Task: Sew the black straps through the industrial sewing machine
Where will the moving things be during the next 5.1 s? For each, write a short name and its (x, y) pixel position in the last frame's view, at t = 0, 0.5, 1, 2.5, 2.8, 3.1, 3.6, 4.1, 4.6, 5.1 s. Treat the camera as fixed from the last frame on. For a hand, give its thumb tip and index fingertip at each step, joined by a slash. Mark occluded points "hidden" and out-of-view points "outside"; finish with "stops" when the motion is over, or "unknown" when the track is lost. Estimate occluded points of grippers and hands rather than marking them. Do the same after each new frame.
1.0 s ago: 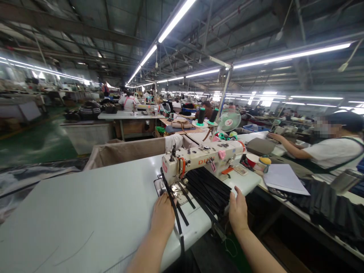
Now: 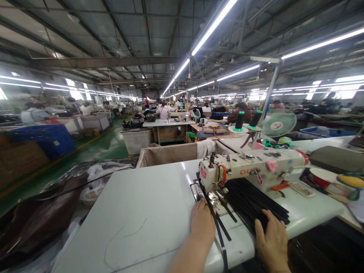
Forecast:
large pile of black straps: (254, 203) (263, 204) (264, 199) (259, 194) stops
right hand: (257, 221)/(262, 210) (231, 218)/(221, 206) (244, 207)/(228, 196) unknown

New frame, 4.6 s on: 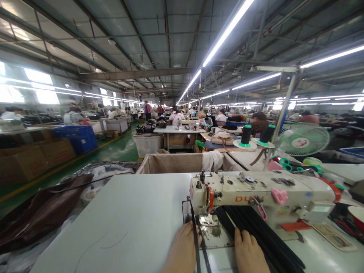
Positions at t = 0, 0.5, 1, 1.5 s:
small bunch of black straps: (229, 227) (230, 228) (239, 233) (252, 271)
right hand: (247, 241)/(237, 228) (246, 238)/(237, 228) (247, 243)/(237, 236) (242, 271)/(240, 272)

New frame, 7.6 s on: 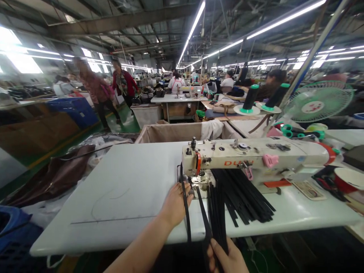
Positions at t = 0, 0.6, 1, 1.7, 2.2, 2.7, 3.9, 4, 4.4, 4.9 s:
small bunch of black straps: (218, 220) (215, 218) (214, 217) (212, 213) (211, 211) (212, 209) (215, 216) (215, 216) (217, 219) (214, 218)
black strap: (204, 215) (201, 213) (200, 211) (196, 206) (195, 204) (195, 204) (193, 198) (193, 196) hidden hidden
right hand: (210, 234)/(210, 248) (207, 231)/(207, 247) (207, 231)/(207, 241) (199, 223)/(203, 233) (198, 220)/(202, 229) (199, 219)/(203, 227) (212, 227)/(206, 234) (212, 228)/(206, 236) (212, 232)/(210, 241) (206, 229)/(207, 236)

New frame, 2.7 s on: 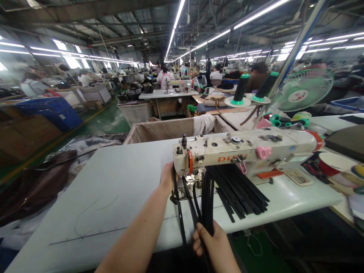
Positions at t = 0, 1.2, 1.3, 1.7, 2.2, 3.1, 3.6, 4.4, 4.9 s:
small bunch of black straps: (208, 206) (211, 214) (211, 215) (214, 217) (210, 217) (206, 211) (206, 209) (208, 211) (212, 216)
black strap: (191, 203) (188, 196) (188, 195) hidden hidden hidden hidden hidden hidden
black strap: hidden (202, 209) (202, 209) (199, 212) (196, 211) (192, 206) stops
right hand: (195, 219)/(200, 226) (209, 228)/(203, 233) (208, 228)/(203, 235) (209, 232)/(208, 240) (203, 230)/(204, 235) (197, 223)/(200, 225) (195, 219)/(200, 222) (201, 222)/(202, 226) (212, 227)/(207, 231)

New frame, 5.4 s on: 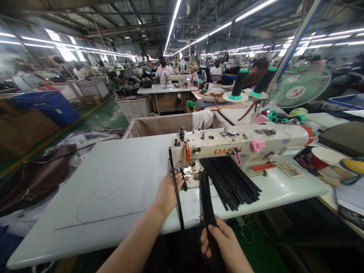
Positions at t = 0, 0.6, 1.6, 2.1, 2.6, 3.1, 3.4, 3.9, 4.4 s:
small bunch of black straps: (208, 206) (207, 207) (202, 204) (202, 201) (201, 201) (202, 202) (204, 202) (205, 203) (207, 204)
black strap: hidden hidden (189, 197) (188, 194) (188, 195) (189, 201) (189, 200) (185, 185) hidden
right hand: (205, 222)/(202, 221) (205, 219)/(205, 228) (195, 214)/(197, 218) (194, 211)/(196, 214) (193, 211)/(195, 213) (197, 213)/(195, 215) (204, 214)/(197, 218) (205, 218)/(202, 222) (203, 216)/(203, 225)

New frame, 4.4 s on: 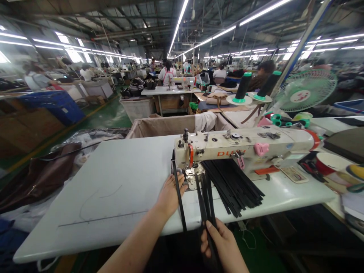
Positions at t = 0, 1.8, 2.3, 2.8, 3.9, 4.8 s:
small bunch of black straps: (209, 206) (203, 202) (202, 201) (203, 201) (208, 207) (206, 206)
black strap: (201, 201) (189, 196) (189, 195) (189, 195) (188, 194) hidden
black strap: hidden (197, 193) (196, 192) (197, 192) (196, 203) (194, 202)
left hand: (185, 184)/(186, 178) (185, 161)/(184, 156) unknown
right hand: (205, 218)/(205, 228) (195, 211)/(195, 215) (194, 209)/(196, 218) (194, 210)/(197, 214) (203, 220)/(203, 228) (200, 220)/(200, 222)

